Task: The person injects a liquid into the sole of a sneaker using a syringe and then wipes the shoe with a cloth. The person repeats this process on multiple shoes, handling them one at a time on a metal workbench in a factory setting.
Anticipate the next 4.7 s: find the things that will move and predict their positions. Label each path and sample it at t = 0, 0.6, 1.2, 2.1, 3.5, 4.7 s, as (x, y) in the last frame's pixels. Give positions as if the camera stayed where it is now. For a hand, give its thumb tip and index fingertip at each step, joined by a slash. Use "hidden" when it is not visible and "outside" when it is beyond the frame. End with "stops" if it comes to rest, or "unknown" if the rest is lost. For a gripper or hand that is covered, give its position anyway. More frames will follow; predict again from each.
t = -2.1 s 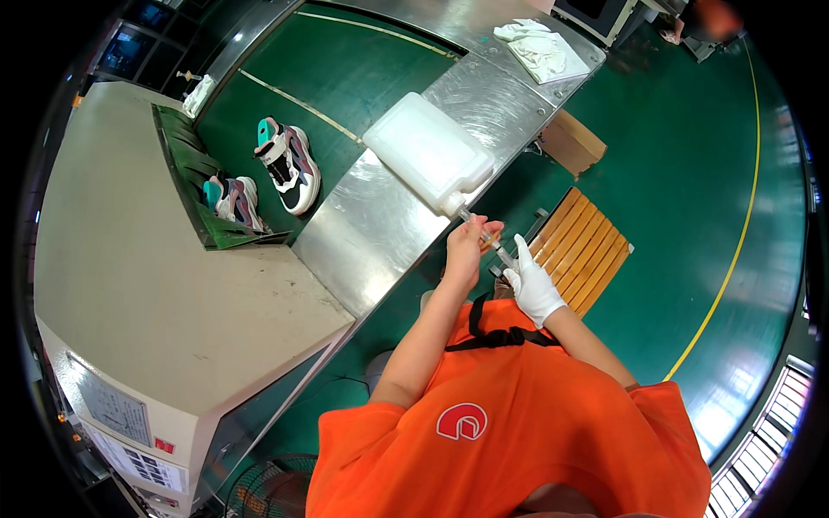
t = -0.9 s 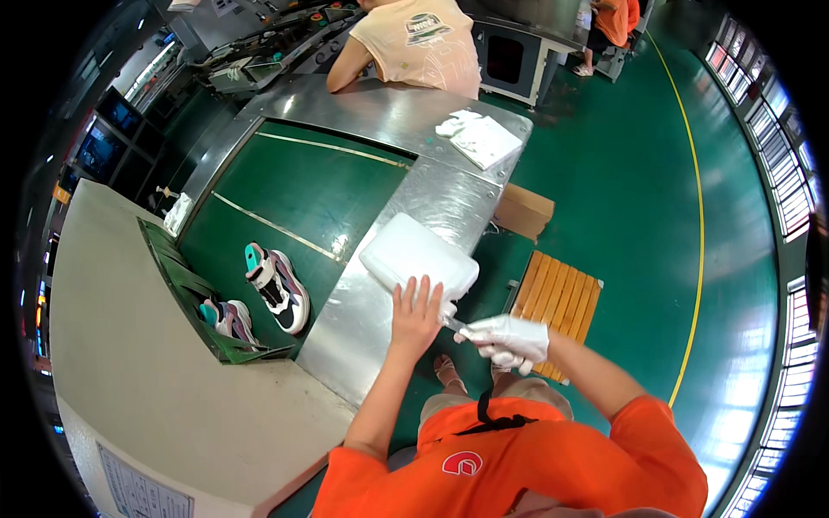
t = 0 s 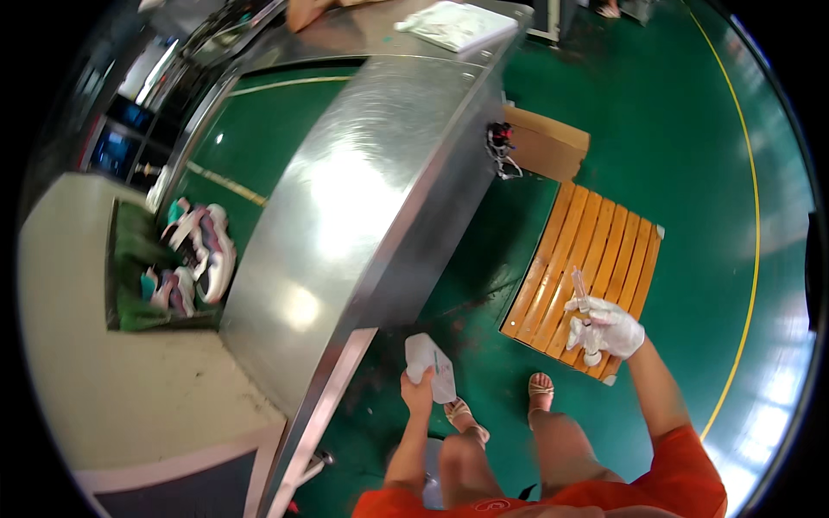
white plastic jug: (431, 365) (390, 335) (386, 331) hidden hidden hidden
clear syringe with tan collar: (584, 311) (579, 309) (583, 311) (325, 331) (346, 103) (300, 49)
left hand: (428, 369)/(413, 366) (371, 327)/(369, 334) (392, 333)/(384, 333) (281, 267)/(335, 254) (351, 93)/(358, 101) (338, 30)/(330, 18)
right hand: (592, 316)/(569, 310) (592, 318)/(564, 313) (596, 316)/(568, 311) (301, 362)/(313, 342) (412, 58)/(407, 52) (368, 8)/(360, 1)

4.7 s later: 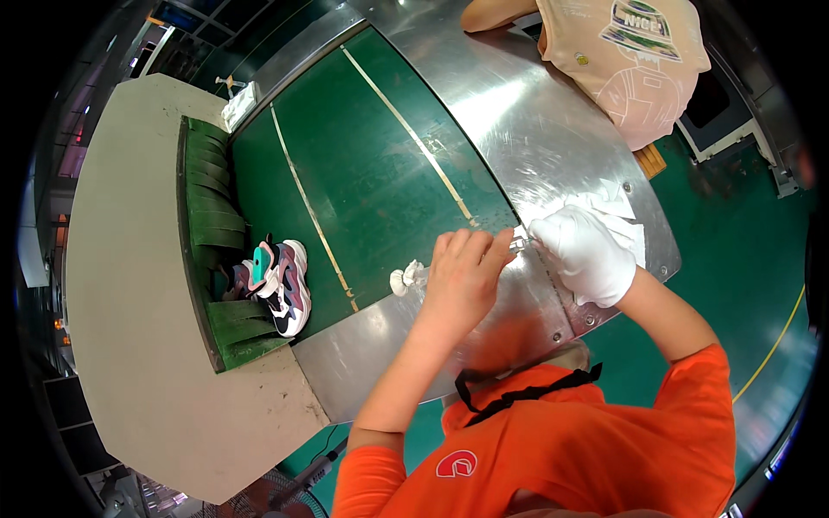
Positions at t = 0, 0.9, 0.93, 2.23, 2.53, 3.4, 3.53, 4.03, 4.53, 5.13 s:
clear syringe with tan collar: (456, 263) (530, 242) (536, 242) (591, 273) (600, 271) (626, 233) (654, 231) (717, 342) (736, 74) (754, 71)
left hand: (504, 258)/(510, 233) (506, 202)/(511, 198) (504, 195)/(510, 193) (559, 171)/(583, 200) (573, 163)/(597, 195) (577, 84)/(616, 85) (598, 50)/(642, 62) unknown
right hand: (551, 250)/(552, 244) (525, 267)/(533, 228) (530, 267)/(539, 229) (599, 282)/(561, 261) (594, 290)/(568, 264) (604, 372)/(607, 171) (594, 393)/(613, 174) (629, 319)/(690, 343) (691, 150)/(740, 107) (720, 134)/(741, 80)

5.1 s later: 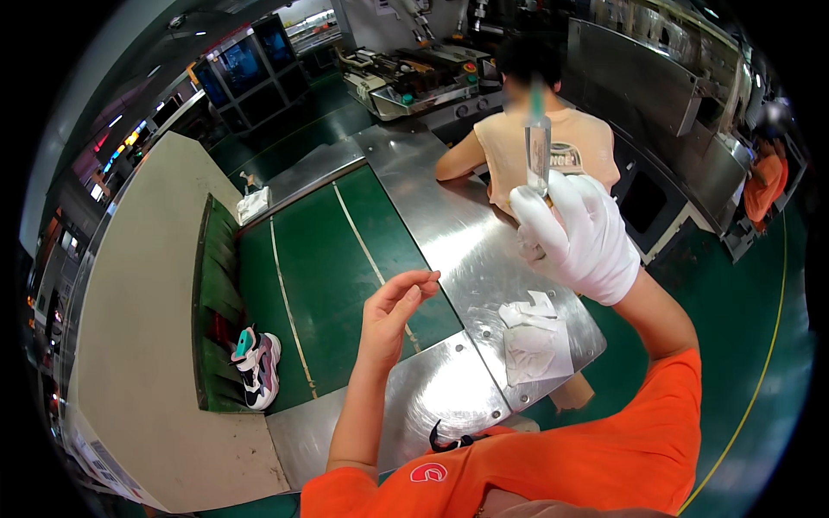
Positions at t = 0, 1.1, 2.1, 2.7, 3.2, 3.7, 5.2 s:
clear syringe with tan collar: (539, 184) (581, 358) (581, 345) stops
left hand: (414, 289)/(426, 275) (551, 370)/(564, 358) (543, 369)/(548, 346) (498, 366)/(494, 366) (504, 350)/(499, 353) (439, 443)/(440, 436) (443, 473)/(447, 463)
right hand: (538, 225)/(519, 196) (607, 354)/(580, 360) (622, 351)/(608, 350) (499, 377)/(493, 371) (530, 417)/(524, 397) (503, 449)/(499, 438) (463, 473)/(461, 467)

